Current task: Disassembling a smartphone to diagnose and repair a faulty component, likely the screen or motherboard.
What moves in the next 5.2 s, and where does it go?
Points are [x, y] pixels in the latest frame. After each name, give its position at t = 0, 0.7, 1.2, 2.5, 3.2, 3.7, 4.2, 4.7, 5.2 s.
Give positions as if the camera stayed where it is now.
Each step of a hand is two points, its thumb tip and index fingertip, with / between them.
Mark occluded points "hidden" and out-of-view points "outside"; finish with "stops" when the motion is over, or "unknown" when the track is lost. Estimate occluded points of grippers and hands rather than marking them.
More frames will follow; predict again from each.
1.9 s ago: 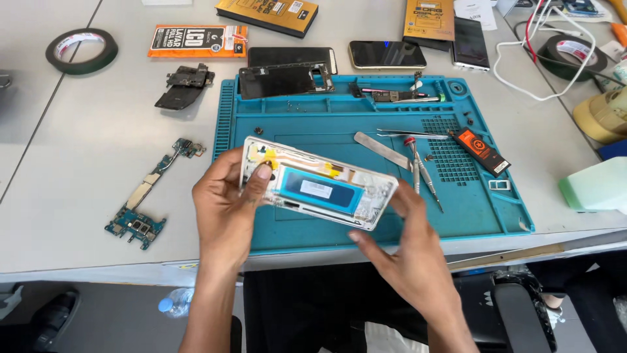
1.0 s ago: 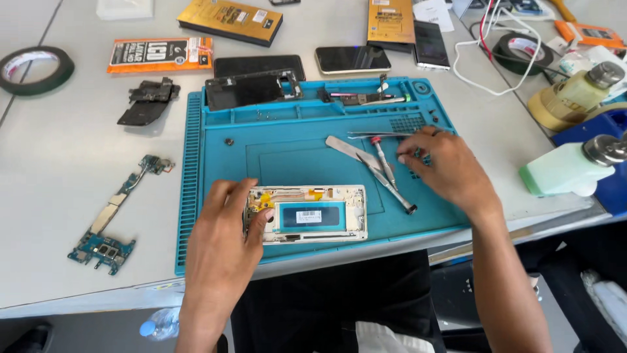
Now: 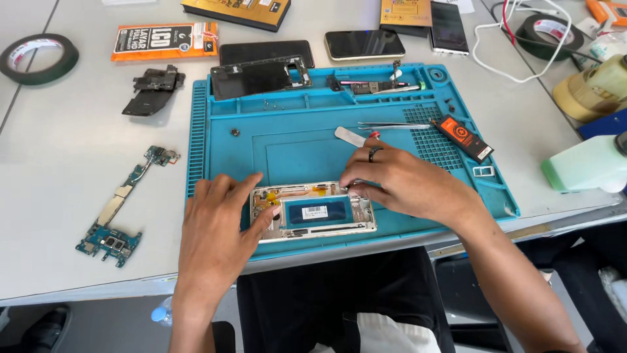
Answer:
small round dark component: [235, 132] [235, 132] [235, 132] [235, 132] [235, 132] [241, 152] [253, 215] stops
left hand: [273, 210]/[258, 175] [274, 211]/[258, 175] [275, 210]/[260, 174] [240, 201]/[248, 171] [260, 254]/[249, 183] [253, 250]/[238, 207] [246, 245]/[233, 201] stops
right hand: [349, 193]/[340, 187] [350, 191]/[348, 191] [354, 197]/[350, 195] [370, 185]/[343, 184] [247, 131]/[244, 128] [243, 159]/[238, 160] [256, 221]/[250, 216] [262, 217]/[248, 209] [258, 219]/[256, 212]

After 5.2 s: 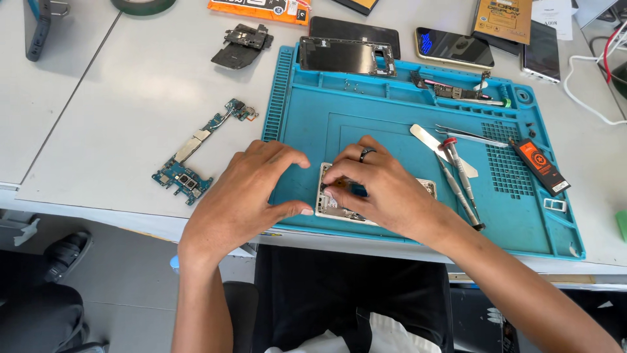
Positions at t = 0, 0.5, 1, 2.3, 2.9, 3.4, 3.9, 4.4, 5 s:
left hand: [308, 214]/[307, 171] [308, 213]/[307, 171] [310, 216]/[309, 173] [349, 216]/[316, 193] [333, 226]/[324, 192] [336, 224]/[325, 187] [356, 241]/[364, 213] [365, 230]/[364, 216] [362, 223]/[361, 215]
right hand: [325, 193]/[326, 186] [325, 193]/[326, 190] [336, 197]/[321, 190] [480, 145]/[474, 146] [456, 199]/[454, 179] [543, 180]/[550, 156] [536, 176]/[546, 159] stops

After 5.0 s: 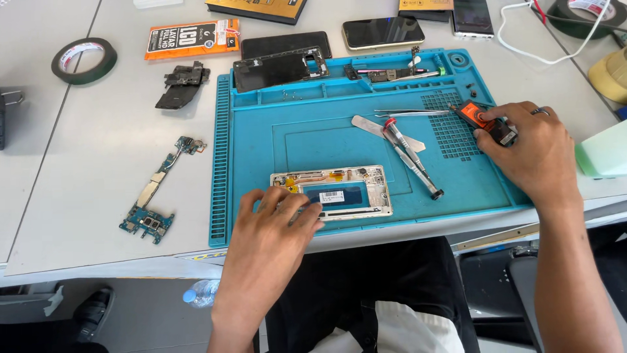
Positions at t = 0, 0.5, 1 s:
left hand: [315, 222]/[310, 214] [321, 215]/[322, 212] [296, 232]/[321, 219]

